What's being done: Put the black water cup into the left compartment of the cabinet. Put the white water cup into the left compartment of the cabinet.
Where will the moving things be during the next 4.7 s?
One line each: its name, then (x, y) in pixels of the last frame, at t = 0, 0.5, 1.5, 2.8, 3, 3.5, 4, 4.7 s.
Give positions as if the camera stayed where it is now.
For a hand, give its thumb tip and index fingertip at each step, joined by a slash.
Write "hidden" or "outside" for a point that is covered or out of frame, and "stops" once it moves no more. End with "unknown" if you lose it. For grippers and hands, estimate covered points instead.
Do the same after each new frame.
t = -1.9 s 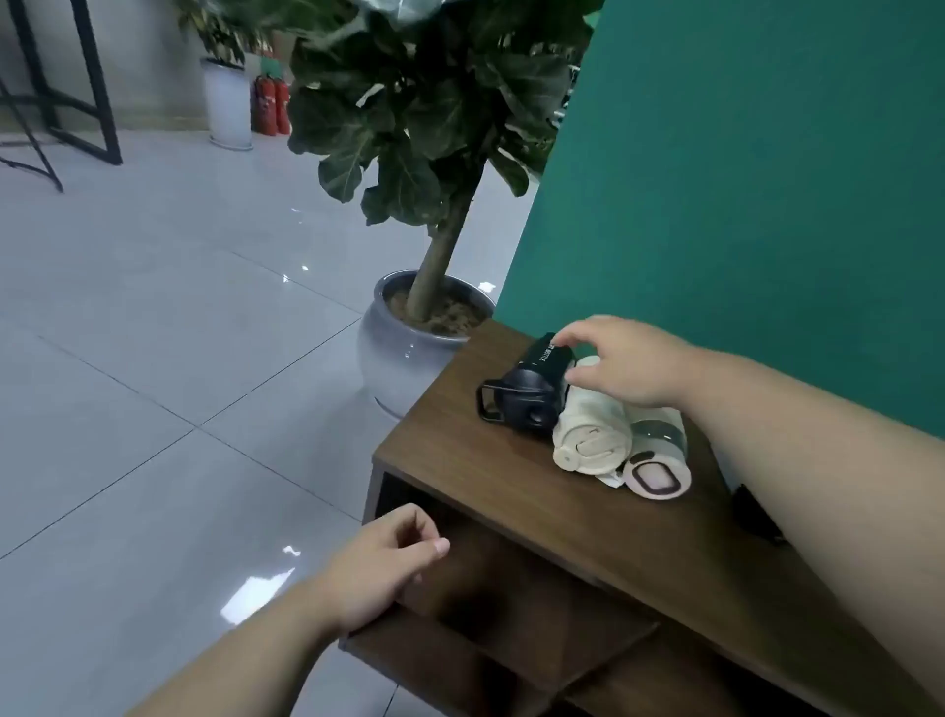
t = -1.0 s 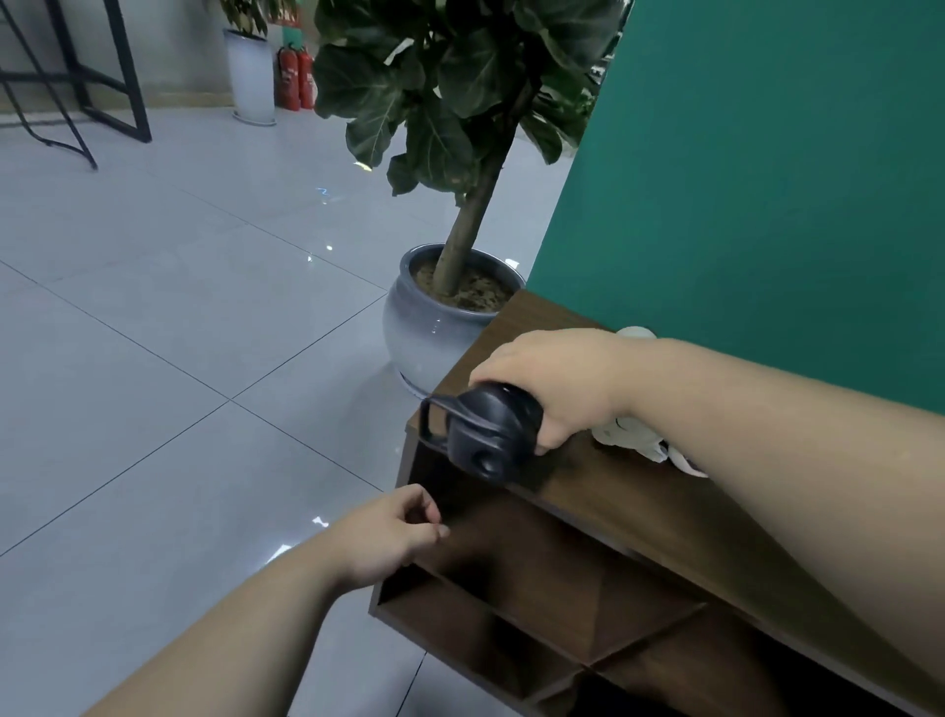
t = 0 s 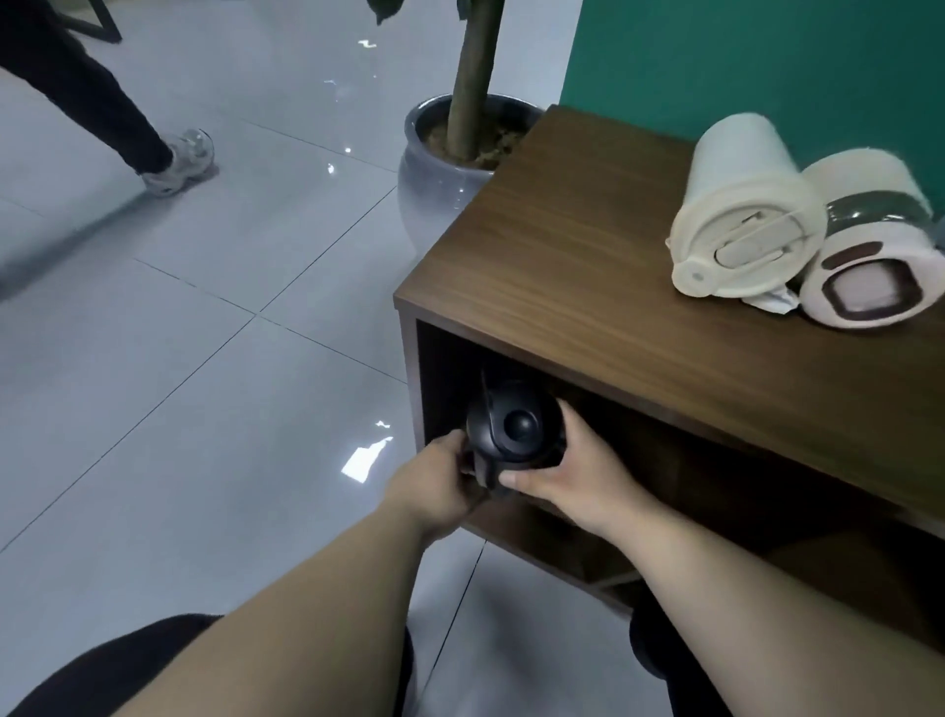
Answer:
white lidded cup with strap: (746, 210) (746, 210) (746, 210) (746, 210) (746, 210) (730, 187) (743, 209) (647, 561)
left hand: (505, 490)/(490, 460) (493, 473)/(473, 438) (473, 464)/(462, 436) (541, 507)/(515, 484) (564, 510)/(549, 496) (632, 466)/(626, 463) (579, 470)/(577, 472) (609, 650)/(616, 575)
right hand: (501, 486)/(516, 409) (502, 464)/(519, 404) (474, 453)/(536, 406) (611, 536)/(584, 490) (727, 416)/(739, 361) (649, 224)/(773, 182) (700, 277)/(862, 86) (638, 656)/(683, 457)

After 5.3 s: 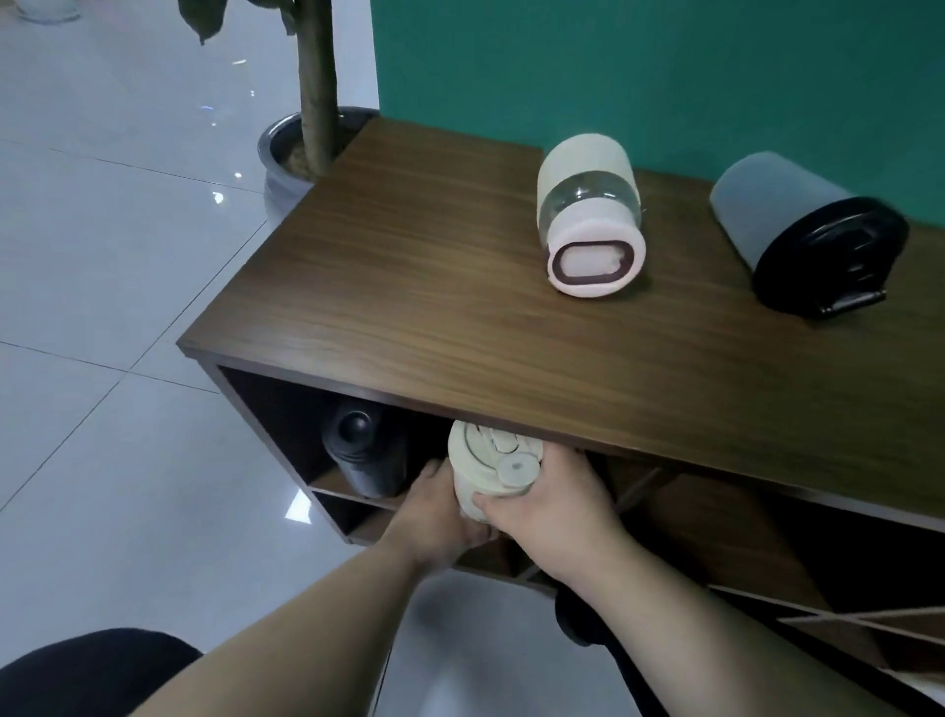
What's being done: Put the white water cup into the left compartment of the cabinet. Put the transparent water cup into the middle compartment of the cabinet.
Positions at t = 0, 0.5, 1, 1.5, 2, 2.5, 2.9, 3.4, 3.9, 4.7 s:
transparent bottle with pink lid and cream sleeve: (589, 214) (589, 214) (589, 214) (589, 214) (589, 214) (589, 214) (589, 214) (584, 190) (706, 335) (724, 565)
left hand: (507, 531)/(492, 467) (502, 512)/(479, 468) (474, 525)/(455, 463) (477, 526)/(458, 465) (490, 520)/(462, 460) (492, 583)/(492, 535) (525, 565)/(520, 521) (546, 528)/(542, 499) (546, 589)/(547, 542) (685, 635)/(696, 551)
right hand: (470, 498)/(491, 439) (478, 491)/(504, 443) (467, 496)/(531, 433) (465, 492)/(537, 445) (464, 520)/(547, 435) (552, 574)/(582, 472) (645, 443)/(651, 389) (529, 225)/(620, 240) (799, 278)/(883, 202) (736, 614)/(729, 494)

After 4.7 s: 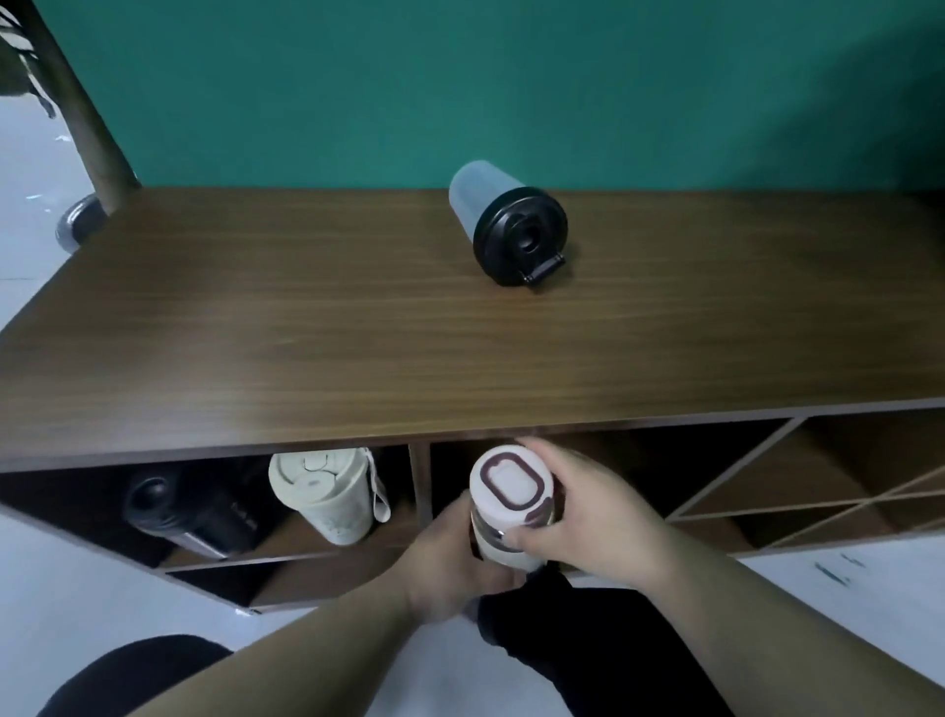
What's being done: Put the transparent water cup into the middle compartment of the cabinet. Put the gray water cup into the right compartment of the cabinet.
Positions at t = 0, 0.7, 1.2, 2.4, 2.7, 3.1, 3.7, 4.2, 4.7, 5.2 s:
transparent bottle with pink lid and cream sleeve: (509, 507) (511, 480) (510, 485) (512, 484) stops
gray shaker cup with black lid: (506, 223) (506, 223) (506, 223) (506, 223) (506, 223) (506, 223) (502, 218) (503, 229) (612, 426) (634, 527)
left hand: (516, 578)/(515, 503) (518, 520)/(508, 474) (512, 521)/(492, 486) (523, 514)/(505, 467) (506, 553)/(485, 491) (533, 580)/(523, 540) (483, 439)/(485, 397) (482, 461)/(488, 431) (533, 592)/(545, 476) (630, 564)/(650, 545)
right hand: (502, 544)/(497, 447) (506, 496)/(505, 468) (500, 494)/(502, 464) (488, 504)/(524, 443) (504, 498)/(533, 436) (543, 504)/(544, 453) (486, 239)/(586, 227) (476, 233)/(548, 227) (699, 476)/(676, 313) (642, 581)/(660, 441)

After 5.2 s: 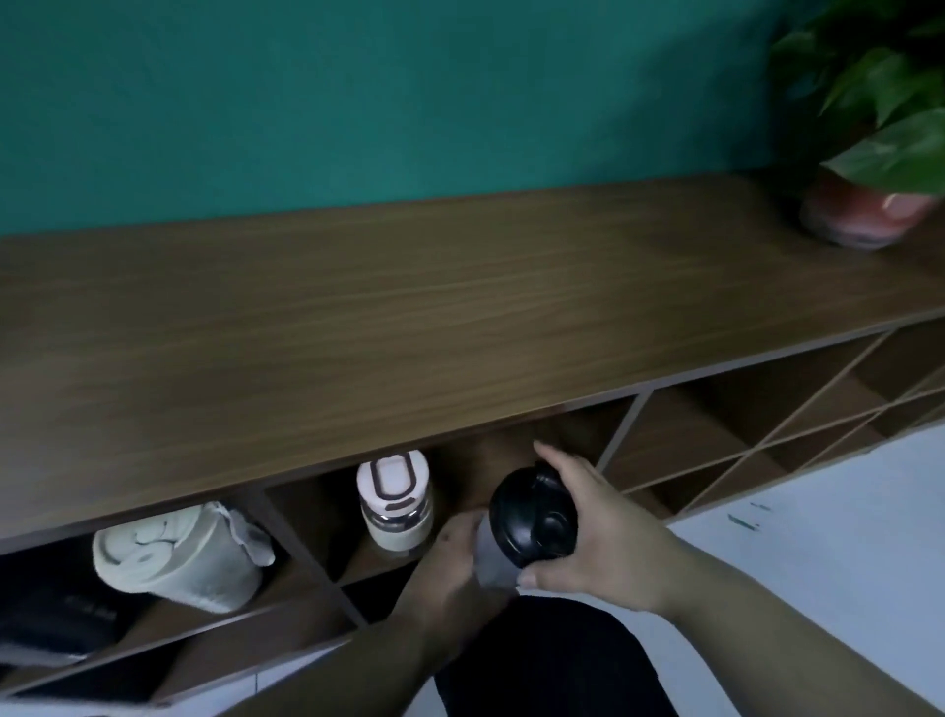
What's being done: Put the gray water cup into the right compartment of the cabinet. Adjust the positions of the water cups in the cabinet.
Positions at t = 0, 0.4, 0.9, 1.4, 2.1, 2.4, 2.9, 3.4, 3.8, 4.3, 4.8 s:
gray shaker cup with black lid: (521, 528) (512, 484) (508, 488) (511, 488) (510, 486) (510, 486) (524, 470) stops
left hand: (521, 566)/(534, 544) (546, 519)/(513, 469) (509, 515)/(472, 482) (519, 512)/(483, 473) (518, 510)/(483, 476) (518, 514)/(483, 473) (488, 600)/(469, 600) (428, 550)/(377, 505) (422, 524)/(396, 484) stops
right hand: (515, 586)/(530, 437) (504, 508)/(514, 426) (509, 506)/(503, 422) (508, 500)/(512, 434) (508, 501)/(511, 436) (506, 505)/(512, 427) (513, 507)/(526, 422) (373, 523)/(407, 469) (372, 502)/(395, 478) (387, 502)/(391, 476) (380, 501)/(386, 473)

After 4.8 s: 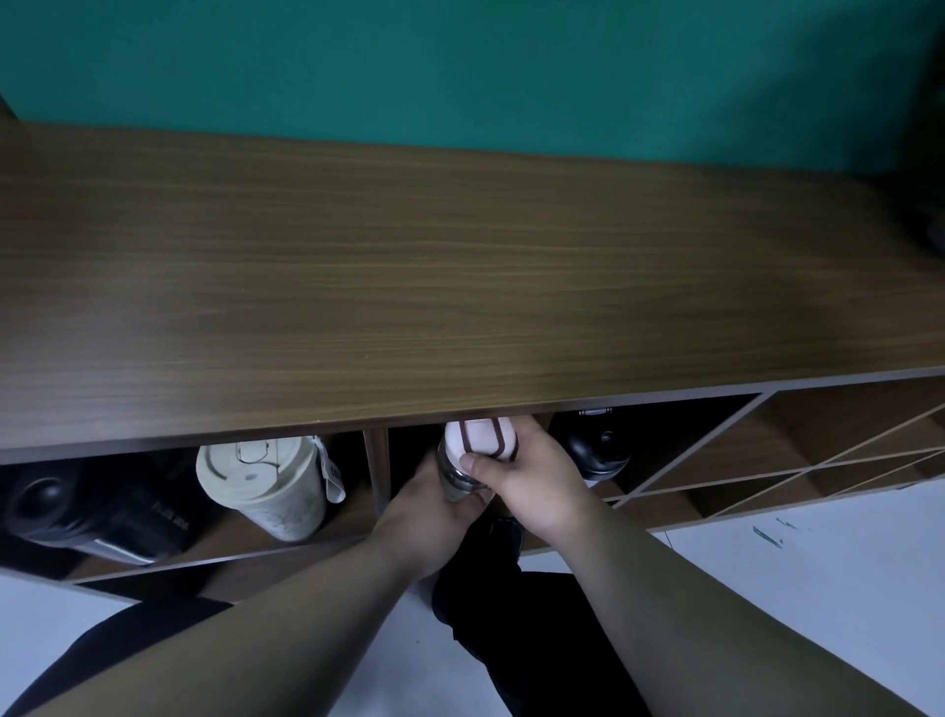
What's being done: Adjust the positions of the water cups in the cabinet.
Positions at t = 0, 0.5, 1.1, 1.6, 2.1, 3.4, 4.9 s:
black water bottle with loop handle: (100, 512) (100, 512) (100, 512) (100, 512) (100, 512) (128, 499) (135, 497)
white lidded cup with strap: (267, 486) (267, 486) (283, 466) (271, 466) stops
left hand: (493, 485)/(464, 444) (461, 573)/(447, 541) (296, 533)/(233, 482) (270, 518)/(256, 456) (271, 518)/(255, 455) (111, 570)/(69, 541) (117, 561)/(86, 540)
right hand: (464, 458)/(475, 431) (448, 504)/(456, 433) (223, 532)/(273, 434) (226, 503)/(237, 453) (215, 505)/(249, 426) (11, 570)/(109, 440) (33, 562)/(149, 434)

